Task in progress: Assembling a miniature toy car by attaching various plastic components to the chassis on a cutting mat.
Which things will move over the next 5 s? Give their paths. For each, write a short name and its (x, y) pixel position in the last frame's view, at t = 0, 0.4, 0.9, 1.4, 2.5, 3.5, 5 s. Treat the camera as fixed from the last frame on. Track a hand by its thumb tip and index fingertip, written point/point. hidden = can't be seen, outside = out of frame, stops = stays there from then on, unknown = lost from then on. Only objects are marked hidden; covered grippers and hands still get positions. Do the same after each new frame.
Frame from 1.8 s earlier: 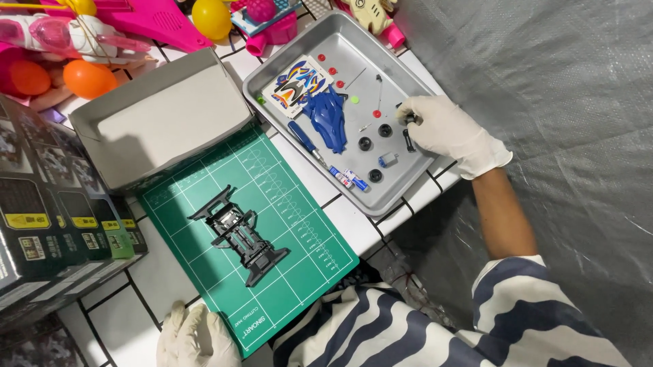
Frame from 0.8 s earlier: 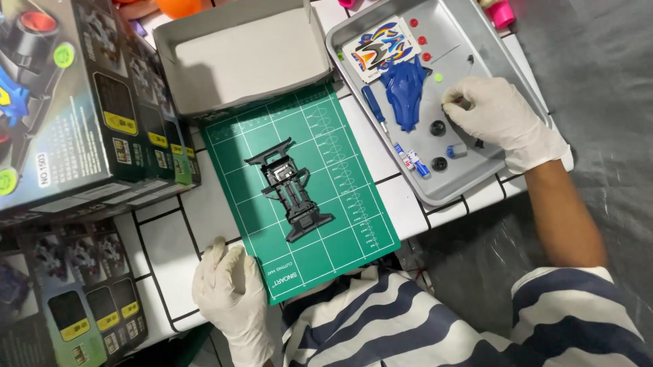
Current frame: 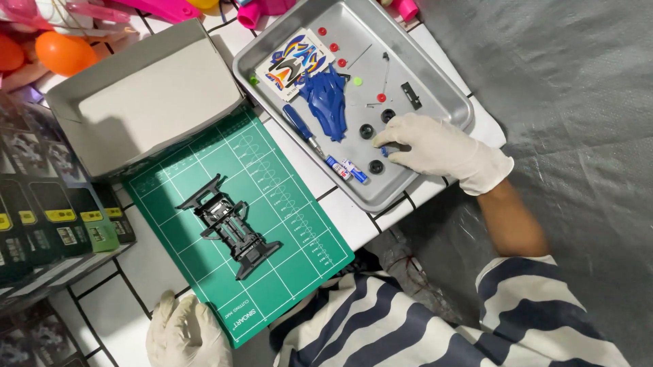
small silver and blue motor: (390, 150) (447, 102) (441, 116) (379, 125) (202, 219) (206, 218) (216, 213)
left hand: (205, 309)/(186, 297) (198, 306)/(186, 298) (195, 303)/(184, 294) (196, 306)/(182, 297) (181, 307)/(171, 308) (258, 262)/(190, 232) (258, 260)/(189, 227)
right hand: (390, 157)/(373, 145) (439, 117)/(452, 60) (439, 128)/(417, 108) (388, 132)/(373, 108) (229, 213)/(219, 210) (219, 217)/(216, 217) (331, 104)/(313, 97)

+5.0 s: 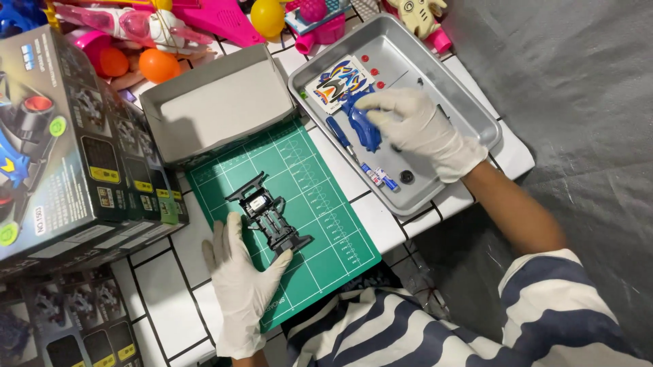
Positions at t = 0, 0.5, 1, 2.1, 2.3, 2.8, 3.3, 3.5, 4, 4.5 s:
black toy car chassis: (269, 217) (269, 214) (271, 216) (264, 221) (265, 221) (268, 218) (260, 221) (259, 222) (254, 219) (255, 218)
short metal pin: (405, 122) (405, 122) (405, 122) (405, 122) (405, 122) (375, 159) (335, 207) (298, 216) hidden hidden
left hand: (291, 247)/(235, 212) (286, 249)/(231, 212) (286, 250)/(231, 215) (293, 256)/(231, 215) (292, 257)/(235, 215) (293, 255)/(237, 215) (294, 258)/(230, 217) (293, 262)/(230, 220) (274, 241)/(258, 239) (266, 240)/(267, 244)
right hand: (370, 112)/(354, 106) (451, 104)/(442, 108) (436, 103)/(423, 101) (331, 179)/(331, 183) (408, 115)/(402, 119) (405, 120)/(399, 121) (333, 189)/(329, 182) (303, 213)/(298, 207) (287, 234)/(279, 228) (284, 235)/(277, 230)

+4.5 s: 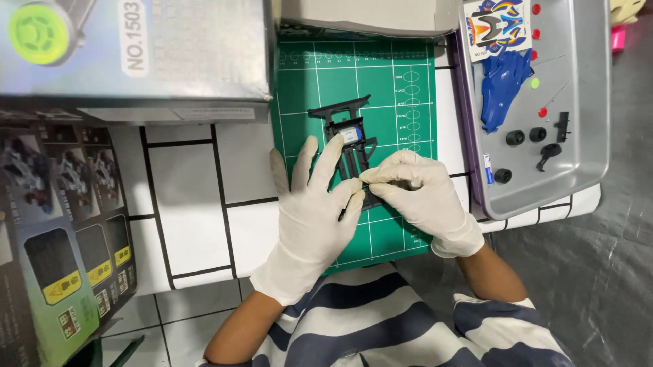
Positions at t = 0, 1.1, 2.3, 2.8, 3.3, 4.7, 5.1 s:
black toy car chassis: (350, 151) (351, 150) (366, 153) (363, 156) (362, 159) (389, 171) (382, 187)
small silver and blue motor: (350, 135) (350, 135) (350, 135) (350, 135) (350, 135) (398, 170) (387, 202)
left hand: (358, 186)/(354, 189) (364, 191)/(348, 181) (374, 208)/(369, 177) (368, 210)/(361, 159) (372, 212)/(361, 165) (334, 201)/(357, 141) (316, 166)/(341, 116)
right hand: (371, 185)/(366, 177) (372, 192)/(368, 181) (600, 132)/(585, 125) (567, 126)/(558, 110) (568, 121)/(570, 106) (452, 182)/(449, 178) (426, 165)/(424, 158)

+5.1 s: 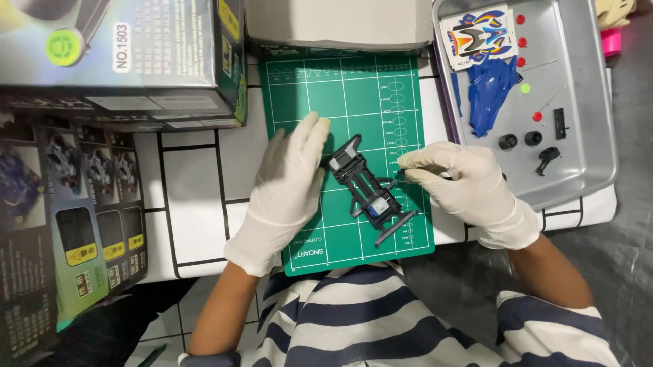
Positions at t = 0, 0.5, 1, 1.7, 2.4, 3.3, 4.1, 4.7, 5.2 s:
black toy car chassis: (366, 190) (363, 185) (363, 188) (362, 189) (361, 193) (358, 193) (356, 179) (351, 176) (343, 173)
small silver and blue motor: (377, 207) (375, 205) (374, 210) (373, 210) (367, 215) (366, 214) (358, 200) (355, 198) (347, 194)
left hand: (308, 171)/(325, 125) (344, 181)/(347, 166) (341, 177)/(349, 163) (337, 176)/(343, 169) (337, 180)/(342, 178) (335, 178)/(340, 169) (338, 164)/(332, 155) (331, 161)/(326, 151) (322, 160)/(312, 149)
right hand: (407, 169)/(404, 162) (366, 159)/(361, 159) (365, 159)/(364, 160) (364, 160)/(362, 160) (368, 161)/(358, 158) (382, 154)/(367, 147) (365, 155)/(383, 133) (351, 156)/(368, 130) (356, 155)/(371, 117)

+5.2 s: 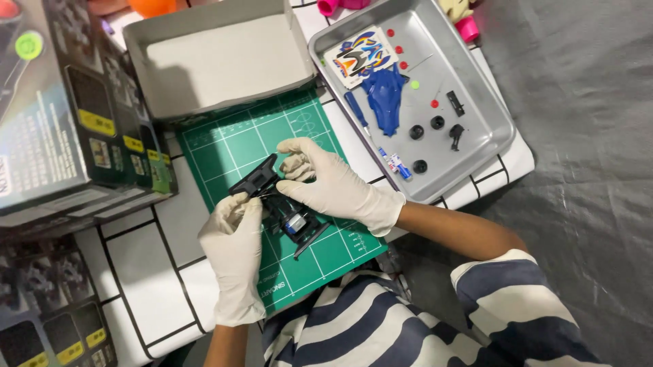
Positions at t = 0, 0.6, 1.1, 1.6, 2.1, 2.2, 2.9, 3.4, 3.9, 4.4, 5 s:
small silver and blue motor: (295, 223) (283, 222) (287, 220) (287, 228) (295, 231) (296, 229) (286, 238) stops
rectangular black plastic cover: (455, 103) (458, 95) (461, 92) (394, 140) (323, 192) (321, 191) (265, 199) (271, 197) (260, 201) (270, 197) (269, 200)
left hand: (255, 202)/(244, 194) (246, 200)/(230, 192) (251, 196)/(239, 186) (249, 207)/(237, 200) (259, 210)/(247, 200) (261, 208)/(249, 198) (267, 208)/(256, 191) (269, 204)/(263, 196) (263, 199)/(260, 196) stops
right hand: (278, 188)/(283, 151) (463, 98)/(466, 114) (465, 106)/(466, 102) (360, 199)/(341, 202) (333, 190)/(308, 171) (330, 190)/(310, 173) (289, 192)/(271, 177) (280, 193)/(265, 179) (282, 206)/(263, 191) (279, 188)/(270, 183) (275, 191)/(267, 185)

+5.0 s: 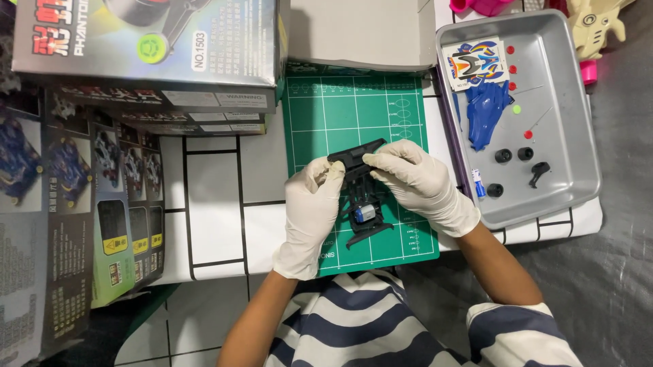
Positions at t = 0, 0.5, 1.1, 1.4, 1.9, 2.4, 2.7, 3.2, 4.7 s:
black toy car chassis: (361, 192) (361, 190) (369, 191) (366, 193) (395, 192) (397, 194) (403, 212) (408, 215) (391, 224)
small silver and blue motor: (364, 213) (364, 211) (370, 215) (363, 217) hidden hidden hidden hidden (389, 258)
rectangular black plastic cover: (357, 169) (361, 167) (364, 173) (368, 175) hidden hidden hidden hidden (391, 211)
left hand: (342, 168)/(342, 165) (347, 171)/(338, 162) (360, 178)/(351, 163) (355, 178)/(350, 166) (379, 200)/(372, 179) (381, 201)/(373, 175) (387, 215)/(383, 196) (395, 215)/(387, 190) (372, 217)/(372, 206)
right hand: (372, 163)/(368, 154) (375, 164)/(383, 152) (375, 166)/(381, 162) (375, 173)/(379, 165) (403, 196)/(390, 183) (406, 201)/(396, 182) (415, 215)/(406, 192) (414, 207)/(405, 192) (412, 213)/(402, 200)

